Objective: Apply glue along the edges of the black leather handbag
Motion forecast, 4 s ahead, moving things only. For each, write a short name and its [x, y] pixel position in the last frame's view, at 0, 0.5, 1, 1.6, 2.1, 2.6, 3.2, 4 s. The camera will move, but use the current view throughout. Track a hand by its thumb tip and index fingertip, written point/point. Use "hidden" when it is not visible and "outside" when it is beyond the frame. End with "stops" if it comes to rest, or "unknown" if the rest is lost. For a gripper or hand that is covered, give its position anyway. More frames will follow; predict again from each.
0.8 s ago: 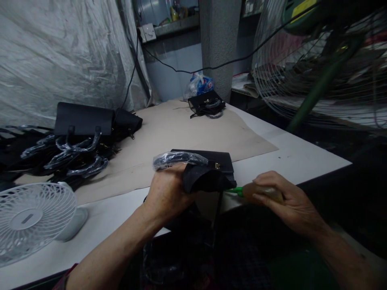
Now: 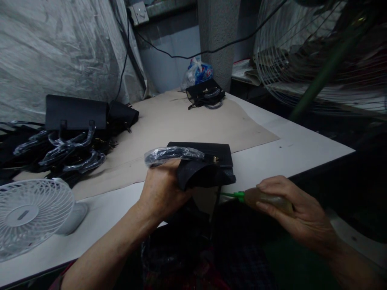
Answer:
glue bottle with green nozzle: [264, 201] [270, 218] [273, 227] [273, 223] [279, 237] [282, 248] [286, 258] [284, 255]
left hand: [190, 180]/[199, 168] [192, 179]/[196, 174] [192, 181]/[193, 178] [192, 180]/[196, 172] [192, 180]/[193, 174] [192, 181]/[191, 174] stops
right hand: [261, 203]/[262, 198] [262, 214]/[260, 206] [265, 224]/[262, 214] [265, 220]/[259, 210] [271, 235]/[265, 224] [273, 244]/[265, 231] [278, 253]/[268, 241] [277, 254]/[269, 240]

